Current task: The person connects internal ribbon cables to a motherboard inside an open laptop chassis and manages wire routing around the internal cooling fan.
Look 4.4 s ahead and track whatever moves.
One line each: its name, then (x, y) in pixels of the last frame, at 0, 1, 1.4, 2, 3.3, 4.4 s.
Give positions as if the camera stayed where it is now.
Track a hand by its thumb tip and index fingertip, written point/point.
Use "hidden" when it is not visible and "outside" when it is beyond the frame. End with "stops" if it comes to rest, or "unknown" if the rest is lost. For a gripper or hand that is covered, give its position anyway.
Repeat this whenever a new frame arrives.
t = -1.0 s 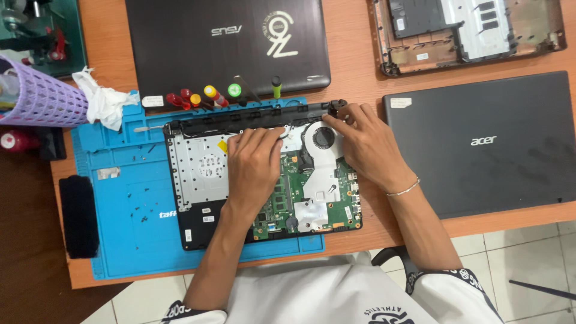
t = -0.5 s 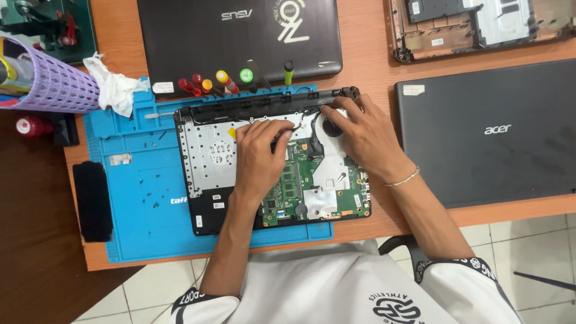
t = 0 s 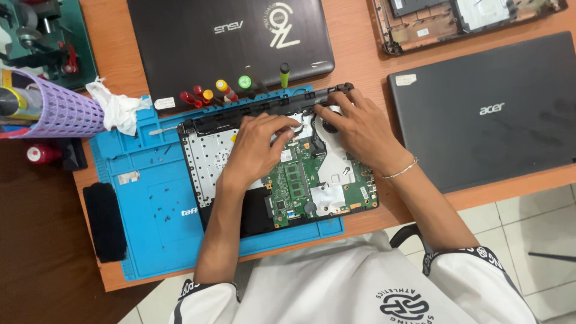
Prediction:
right hand: (340, 126)/(318, 106) (336, 122)/(316, 109) (322, 137)/(314, 129) (316, 140)/(305, 131) (307, 144)/(306, 134) (308, 145)/(309, 137)

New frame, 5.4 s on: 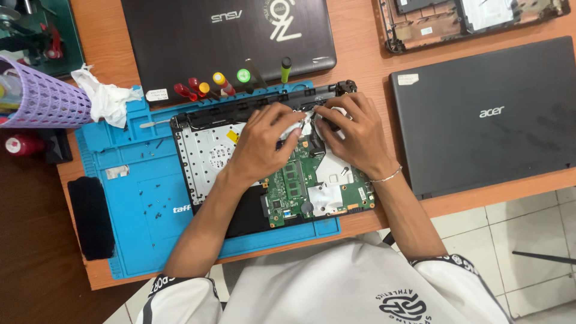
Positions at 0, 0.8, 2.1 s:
left hand: (295, 133)/(301, 117) (304, 136)/(305, 118) (313, 116)/(311, 108)
right hand: (319, 123)/(318, 112) (321, 126)/(311, 110) (363, 93)/(363, 88)

